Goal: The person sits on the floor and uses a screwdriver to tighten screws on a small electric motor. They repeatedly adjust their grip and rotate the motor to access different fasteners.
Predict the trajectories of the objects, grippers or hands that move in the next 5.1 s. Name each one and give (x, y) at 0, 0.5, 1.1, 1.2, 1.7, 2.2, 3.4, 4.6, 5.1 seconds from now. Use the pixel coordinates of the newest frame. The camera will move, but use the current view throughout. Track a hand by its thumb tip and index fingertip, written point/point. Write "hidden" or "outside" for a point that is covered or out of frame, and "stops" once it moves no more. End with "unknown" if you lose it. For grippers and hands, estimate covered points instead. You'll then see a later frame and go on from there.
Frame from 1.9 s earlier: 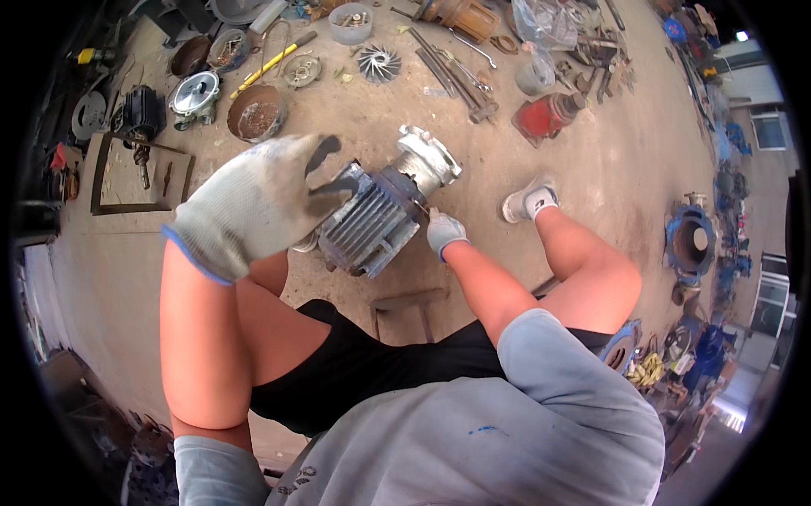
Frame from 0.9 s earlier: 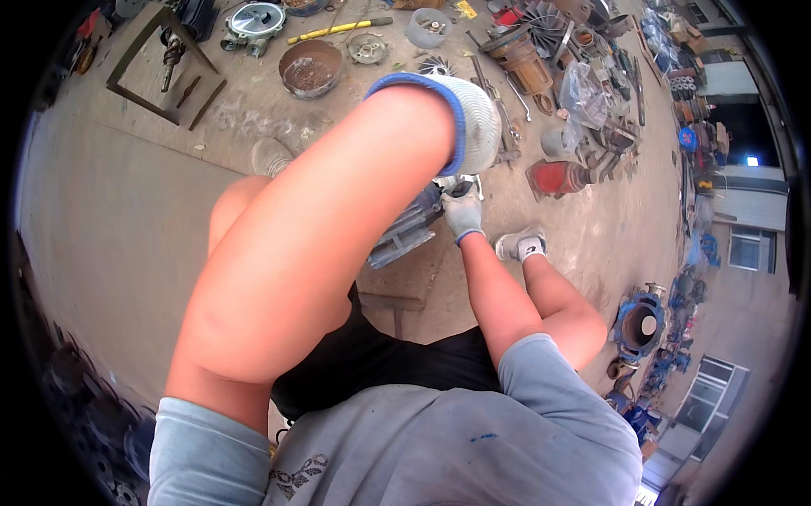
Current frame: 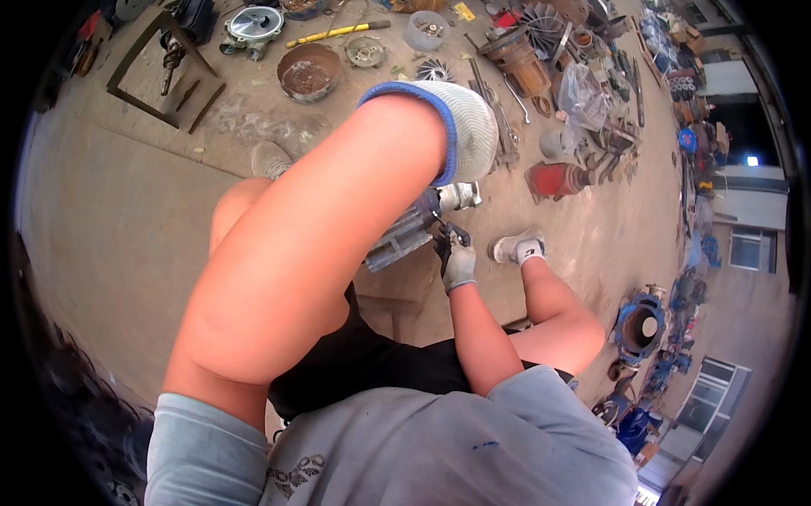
small silver wrench: (442, 224) (418, 224) hidden hidden hidden hidden (432, 226) (440, 199) (438, 221)
left hand: (475, 165)/(450, 148) (455, 172)/(439, 166) (453, 166)/(440, 160) (460, 171)/(447, 164) (461, 163)/(444, 157) (454, 159)/(439, 153) (433, 163)/(429, 161) (457, 162)/(439, 152) (452, 171)/(430, 162)
right hand: (451, 230)/(448, 224) (434, 227)/(433, 228) (456, 202)/(450, 204) (460, 203)/(454, 205) (463, 213)/(458, 212) (442, 189)/(452, 175) (442, 234)/(436, 231) (441, 205)/(443, 197) (443, 224)/(440, 228)

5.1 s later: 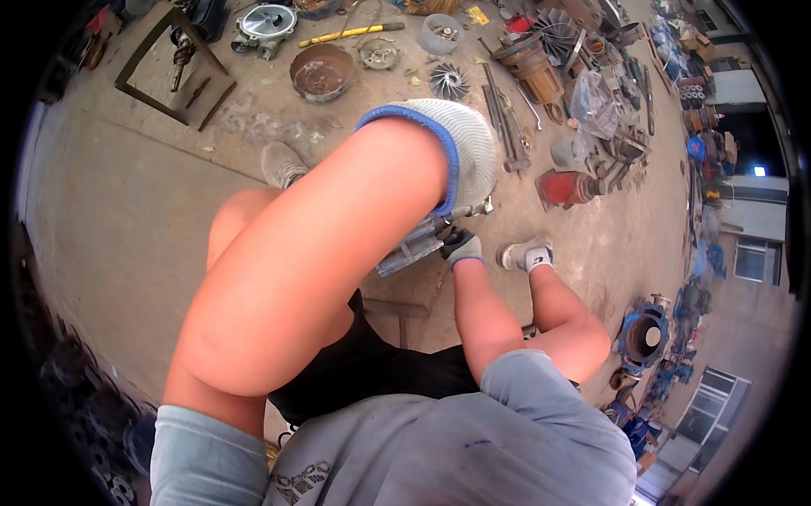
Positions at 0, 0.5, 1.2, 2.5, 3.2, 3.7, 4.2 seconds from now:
small silver wrench: (450, 228) hidden hidden hidden (463, 218) (462, 208) hidden
left hand: (472, 184)/(449, 174) (476, 183)/(462, 176) (471, 186)/(454, 175) (455, 173)/(447, 162) (466, 164)/(462, 148) (491, 161)/(476, 152) (472, 159)/(471, 163)
right hand: (455, 231)/(452, 234) (476, 200)/(472, 199) (462, 204)/(473, 200) (436, 183)/(443, 172) (463, 219)/(464, 212) (464, 204)/(469, 200) (445, 205)/(453, 193)

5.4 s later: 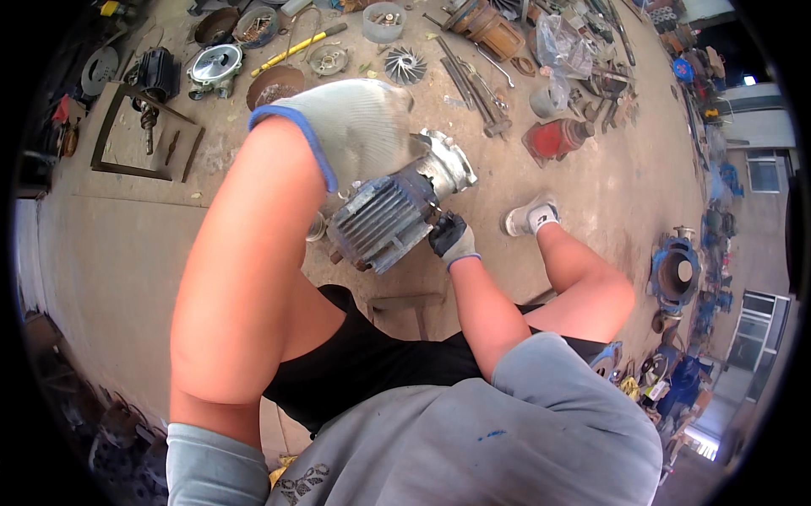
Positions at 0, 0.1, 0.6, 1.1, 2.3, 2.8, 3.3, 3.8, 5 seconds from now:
small silver wrench: (442, 213) (448, 212) (456, 179) hidden (446, 219) (456, 191) (447, 188) (437, 186) (442, 244)
left hand: (378, 170)/(399, 142) (376, 176)/(408, 148) (402, 170)/(418, 145) (413, 146)/(408, 147) (413, 161)/(394, 143) (399, 157)/(406, 154) (396, 151)/(400, 157) (399, 138)/(394, 139) (387, 168)/(400, 150)
right hand: (454, 216)/(452, 214) (458, 215)/(455, 213) (458, 176)/(452, 179) (437, 168)/(435, 142) (458, 219)/(454, 222) (464, 185)/(460, 187) (420, 167)/(420, 150) (441, 195)/(440, 182) (601, 221)/(594, 206)

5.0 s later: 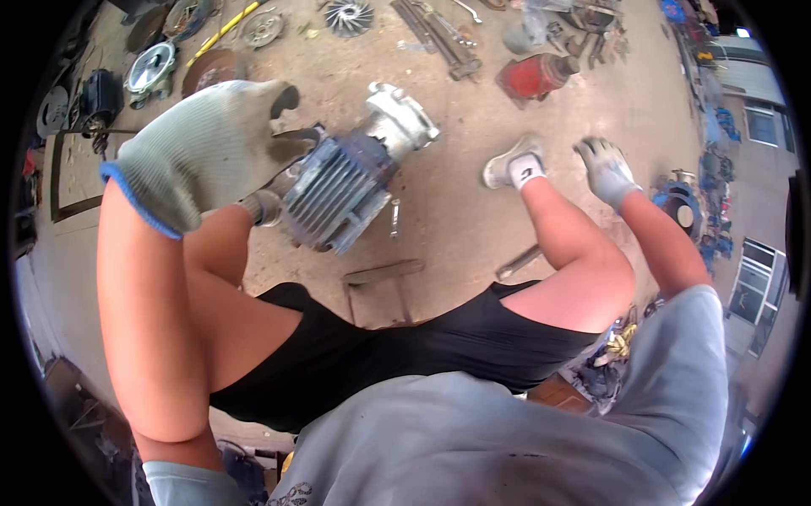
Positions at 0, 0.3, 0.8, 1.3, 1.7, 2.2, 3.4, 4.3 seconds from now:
small silver wrench: (395, 219) (395, 219) (411, 222) (425, 226) (411, 166) (365, 161) (387, 187) (383, 168)
left hand: (296, 157)/(312, 130) (332, 180)/(330, 136) (336, 173)/(328, 137) (312, 174)/(293, 133) (349, 162)/(309, 160) (356, 165)/(317, 164) (354, 163)/(315, 157) (353, 163)/(316, 157)
right hand: (596, 179)/(587, 162) (593, 201)/(587, 188) (420, 245)/(410, 243) (433, 231)/(431, 228) (436, 176)/(432, 168) (412, 163)/(420, 167) (420, 191)/(417, 167) (423, 174)/(418, 175)

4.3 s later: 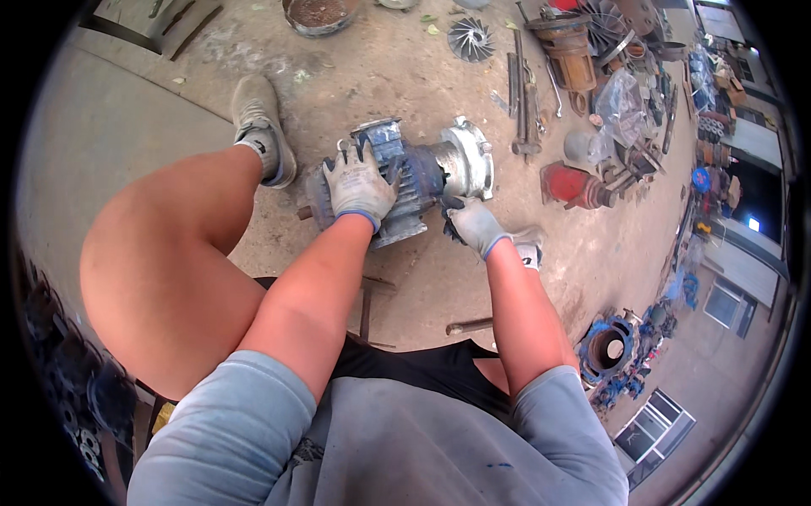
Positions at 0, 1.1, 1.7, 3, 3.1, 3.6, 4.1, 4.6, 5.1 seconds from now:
small silver wrench: (449, 206) (444, 215) (445, 206) (438, 211) (437, 214) (451, 220) (442, 203) (452, 212) (460, 219)
right hand: (447, 212)/(440, 209) (442, 226)/(445, 208) (442, 214)/(443, 204) (435, 223)/(440, 213) (431, 220)/(438, 212) (446, 225)/(450, 224) (453, 215)/(458, 221) (437, 214)/(442, 220) (439, 222)/(447, 217)

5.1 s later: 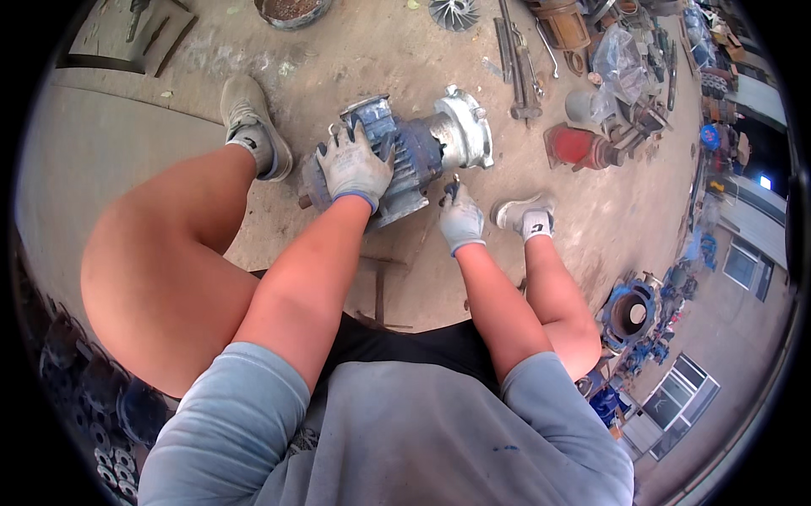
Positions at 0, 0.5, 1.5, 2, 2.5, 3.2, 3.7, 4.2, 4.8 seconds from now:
blue-gray finned electric motor with silver pump housing: (399, 154) (399, 154) (399, 154) (399, 154) (399, 154) (404, 154) (406, 155) (382, 145) (377, 148)
small silver wrench: (455, 186) hidden hidden (445, 181) (441, 186) (521, 318) (542, 328) (580, 230) (508, 124)
right hand: (444, 195)/(451, 189) (452, 193)/(460, 196) (448, 171)/(453, 188) (444, 193)/(448, 190) (442, 197)/(446, 191) (556, 353)/(553, 350) (543, 365)/(537, 350) (579, 247)/(582, 228) (502, 127)/(504, 130)

